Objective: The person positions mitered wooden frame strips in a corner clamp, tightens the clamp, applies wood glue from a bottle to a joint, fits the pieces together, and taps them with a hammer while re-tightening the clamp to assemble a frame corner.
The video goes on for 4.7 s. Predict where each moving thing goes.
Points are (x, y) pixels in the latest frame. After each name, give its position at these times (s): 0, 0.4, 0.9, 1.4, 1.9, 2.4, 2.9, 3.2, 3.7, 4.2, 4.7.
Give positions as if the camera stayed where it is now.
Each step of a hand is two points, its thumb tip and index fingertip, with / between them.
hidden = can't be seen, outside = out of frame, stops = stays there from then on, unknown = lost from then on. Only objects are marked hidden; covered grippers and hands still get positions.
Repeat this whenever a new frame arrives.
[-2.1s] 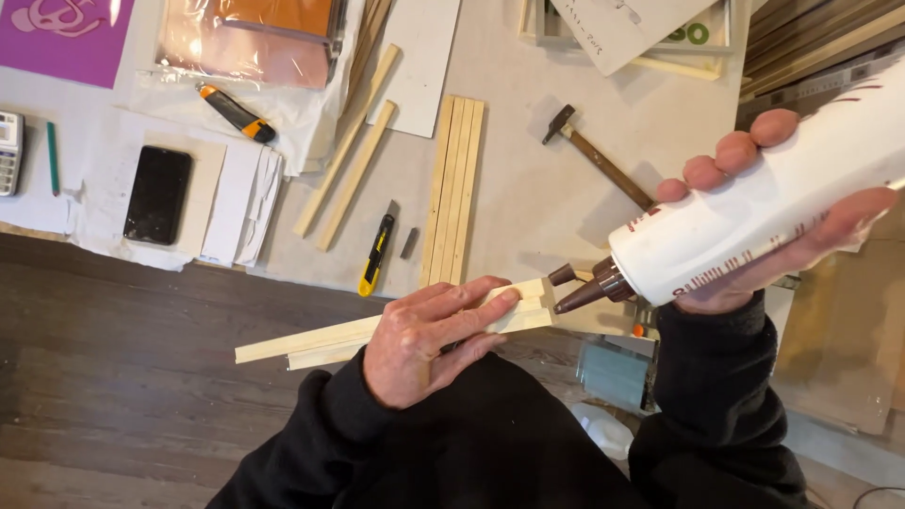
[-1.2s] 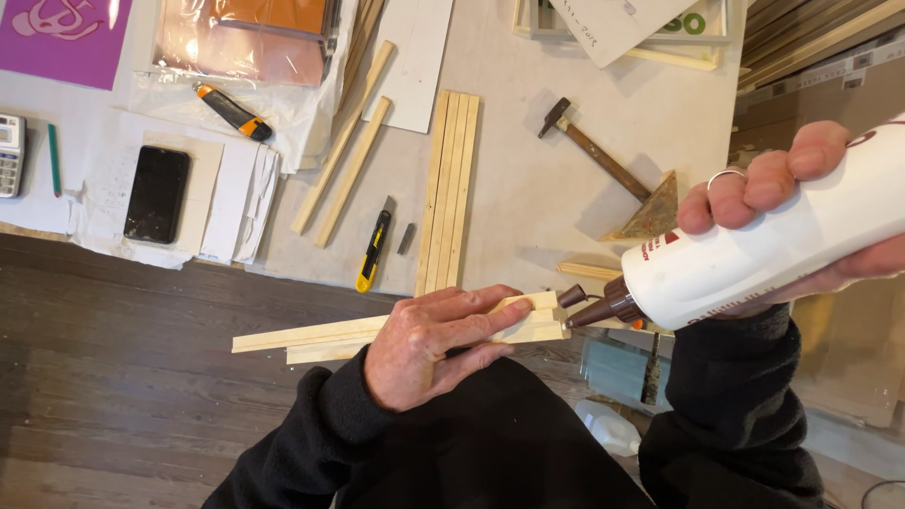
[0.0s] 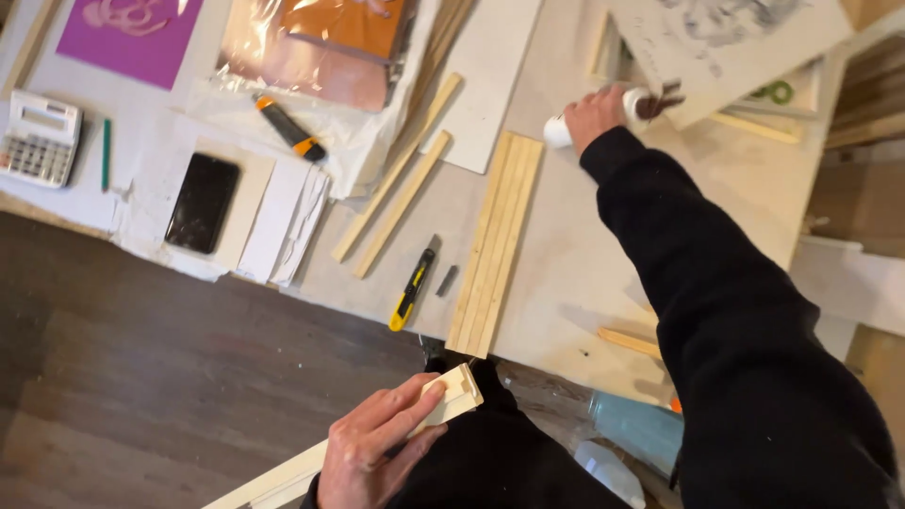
white glue bottle: (605, 116) (587, 91) (603, 80) stops
long mitered wooden strip: (325, 455) (316, 433) (350, 393) (451, 403) (462, 420) (466, 421) (467, 423) (465, 425) (464, 421) (465, 420) (459, 435)
short mitered wooden strip: (353, 460) (359, 432) (391, 398) (494, 426) (505, 444) (506, 449) (508, 453) (509, 455) (508, 451) (508, 449) (502, 443)
left hand: (438, 429)/(435, 382) (429, 414)/(424, 364) (455, 393)/(458, 345) (552, 449)/(583, 401) (565, 470)/(602, 425) (570, 480)/(606, 433) (571, 483)/(610, 437) (570, 483)/(609, 437) (572, 480)/(612, 435) (571, 474)/(609, 429) (576, 433)/(609, 401)
right hand: (583, 118)/(585, 112) (571, 119)/(568, 109) (545, 211)/(532, 192) (655, 438)/(627, 398) (696, 495)/(654, 482) (683, 458)/(647, 420) (692, 471)/(654, 420) (696, 473)/(657, 429) (693, 465)/(651, 442) (706, 490)/(658, 462) (696, 501)/(654, 401)

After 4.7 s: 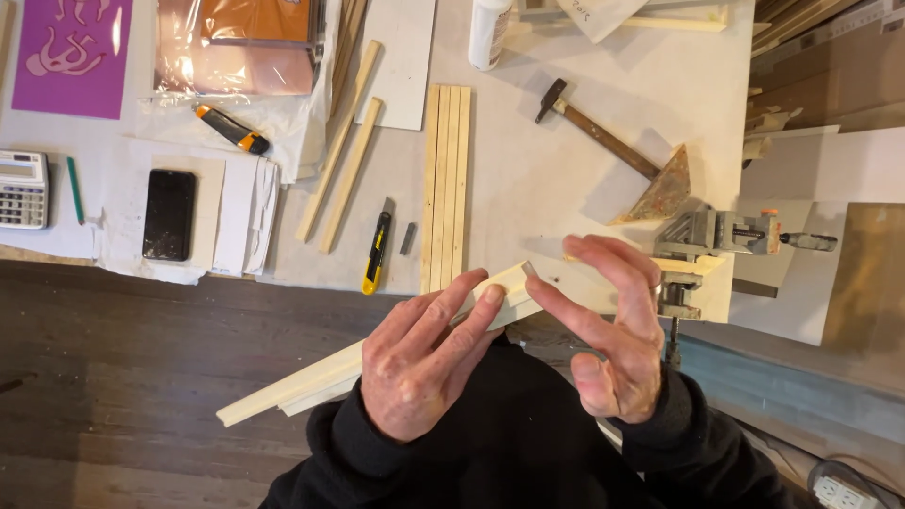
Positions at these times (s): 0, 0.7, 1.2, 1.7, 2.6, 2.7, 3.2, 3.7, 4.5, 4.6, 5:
short mitered wooden strip: (413, 353) (416, 354) (414, 352) (418, 352) (421, 352) (421, 354) (426, 355) (429, 352) (431, 360) (436, 354) (438, 362)
left hand: (490, 333)/(497, 286) (491, 327)/(495, 281) (492, 328)/(494, 280) (494, 330)/(496, 281) (497, 331)/(498, 282) (496, 332)/(497, 282) (499, 336)/(498, 285) (499, 335)/(498, 284) (503, 340)/(503, 289) (505, 343)/(505, 290) (507, 354)/(507, 294)
right hand: (585, 350)/(550, 282) (572, 374)/(536, 292) (597, 378)/(543, 294) (592, 358)/(550, 270) (611, 371)/(553, 283) (598, 374)/(543, 283) (608, 366)/(545, 272) (618, 382)/(551, 278) (610, 363)/(550, 279) (624, 363)/(554, 281) (625, 361)/(552, 284)

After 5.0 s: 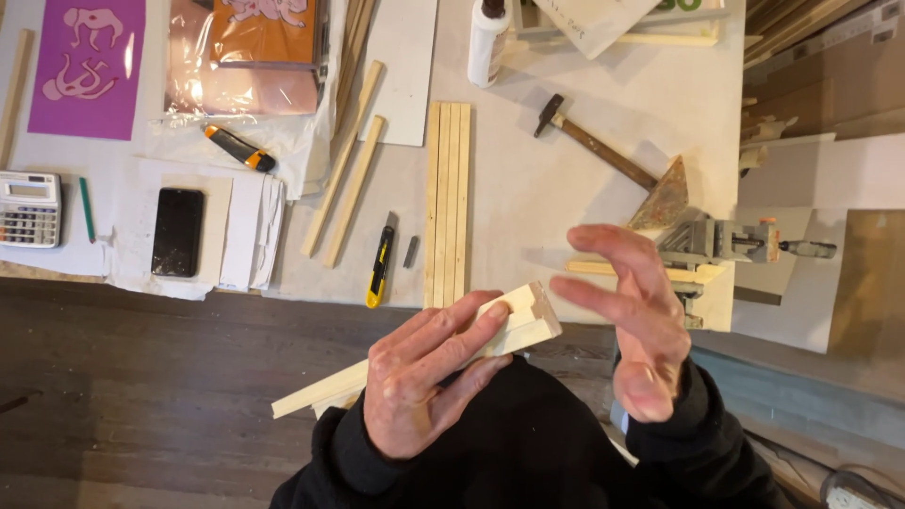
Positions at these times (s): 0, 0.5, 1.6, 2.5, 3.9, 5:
long mitered wooden strip: (379, 366) (379, 364) (390, 367) (393, 354) (525, 344) (717, 268)
short mitered wooden strip: (436, 369) (433, 367) (443, 368) (434, 353) (532, 356) (726, 309)
left hand: (505, 360)/(501, 300) (505, 362)/(503, 302) (504, 373)/(502, 311) (490, 352)/(492, 297) (605, 349)/(628, 314) (814, 394)/(812, 380)
right hand: (619, 363)/(546, 289) (668, 408)/(553, 313) (648, 397)/(551, 322) (558, 328)/(516, 328) (663, 354)/(669, 364) (806, 318)/(762, 248)

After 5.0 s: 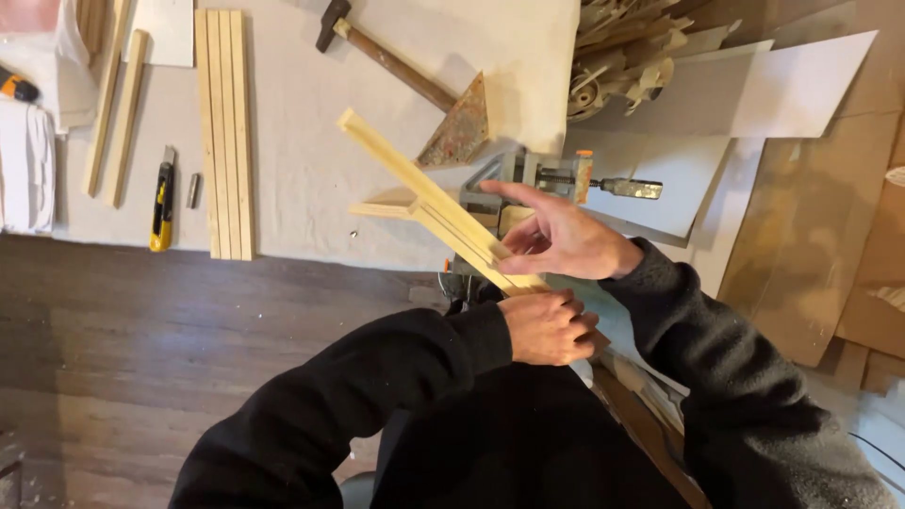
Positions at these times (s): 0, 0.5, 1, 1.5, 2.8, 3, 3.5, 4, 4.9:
long mitered wooden strip: (445, 209) (496, 148) (537, 118) (550, 116) (548, 105) (547, 107) (547, 96) stops
short mitered wooden strip: (481, 254) (472, 238) (425, 213) (435, 211) (435, 211) (435, 211) (433, 212) (435, 205) (420, 210)
paint-stained triangular block: (460, 127) (460, 127) (460, 127) (483, 124) (518, 169) (516, 169) (514, 166) stops
left hand: (572, 347)/(577, 332) (514, 290)/(537, 269) (458, 227)/(466, 214) (454, 150)/(457, 119) (486, 180)/(499, 150) (484, 180)/(497, 151) (442, 210)/(451, 184) (426, 221)/(455, 210) (483, 237)/(493, 221)
right hand: (505, 267)/(487, 186) (516, 175)/(509, 113) (541, 83)/(576, 46) (550, 91)/(563, 78) (550, 95)/(565, 76) (549, 97)/(572, 69) (588, 126)/(614, 93) (480, 334)/(498, 314) (484, 350)/(467, 342)

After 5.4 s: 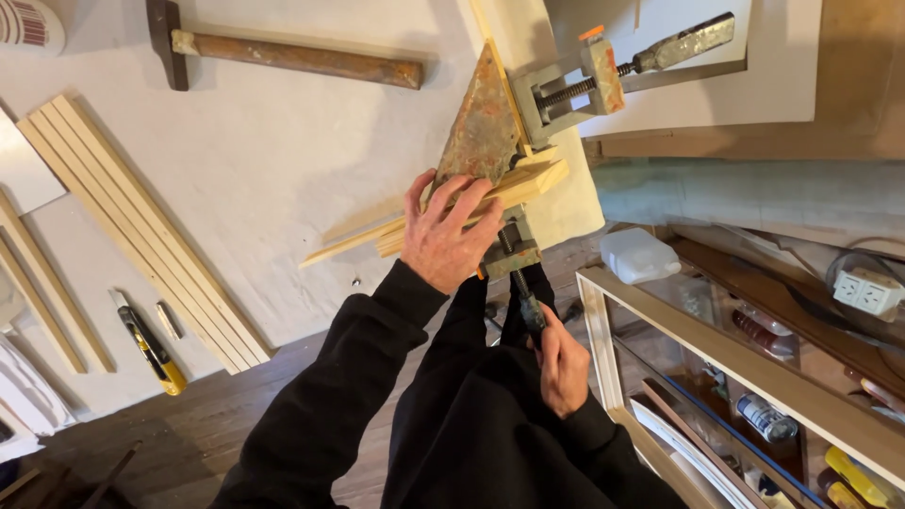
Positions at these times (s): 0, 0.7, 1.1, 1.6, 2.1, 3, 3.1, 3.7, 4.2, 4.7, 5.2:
long mitered wooden strip: (482, 25) (482, 25) (482, 25) (482, 25) (451, 7) (460, 8) (457, 18) (455, 26) stops
corner clamp screw handle: (534, 320) (533, 313) (532, 297) (533, 323) stops
corner clamp screw handle: (686, 42) (686, 42) (686, 42) (686, 42) (686, 42) (686, 42) (686, 42) (686, 42) (650, 50) (641, 47) (643, 57)
left hand: (495, 224)/(493, 204) (495, 219)/(491, 199) (498, 212)/(491, 197) (516, 220)/(507, 185) (514, 223)/(517, 175) (522, 211)/(521, 172) stops
right hand: (549, 327)/(537, 309) (551, 310)/(519, 316) (513, 305)/(529, 292) (588, 247)/(566, 228) (452, 7)/outside outside (473, 27)/(461, 19) (520, 41)/(517, 33) (659, 63)/(647, 45) (653, 61)/(636, 39) (650, 73)/(638, 45)

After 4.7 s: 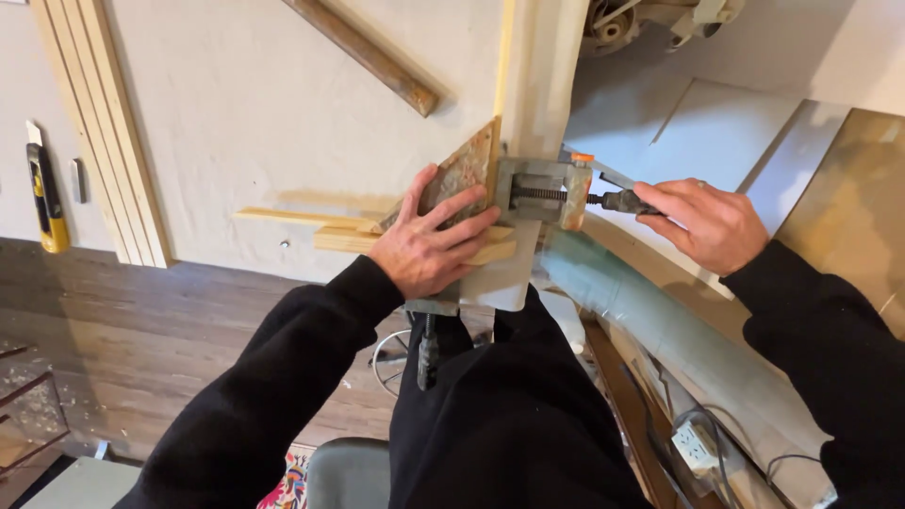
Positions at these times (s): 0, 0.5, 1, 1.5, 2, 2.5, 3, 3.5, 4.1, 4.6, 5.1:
short mitered wooden strip: (361, 223) (362, 224) (365, 222) (352, 218) (374, 237) (397, 257) (421, 277) (405, 253) (396, 259) stops
paint-stained triangular block: (464, 170) (467, 172) (467, 168) (463, 159) (464, 161) (491, 154) (476, 217) stops
corner clamp screw handle: (427, 361) (427, 361) (427, 361) (427, 361) (427, 361) (447, 347) hidden hidden hidden hidden hidden
corner clamp screw handle: (636, 204) (636, 209) (632, 197) (621, 194) (648, 234) (648, 234) (648, 234) (648, 234) hidden hidden hidden
left hand: (465, 269)/(481, 234) (465, 271)/(481, 236) (469, 269)/(480, 240) (467, 260)/(476, 241) (447, 262)/(462, 233) (469, 274)/(490, 243) (456, 279)/(493, 239) (352, 249)/(369, 233) (362, 252)/(379, 242) stops
right hand: (645, 214)/(642, 188) (637, 221)/(640, 194) (625, 214)/(630, 188) (610, 212)/(635, 215) (518, 327)/(514, 325) (436, 336)/(445, 343) (410, 313)/(494, 305) (429, 310)/(494, 296) (438, 314)/(476, 295) (439, 315)/(477, 298) (437, 318)/(483, 309)

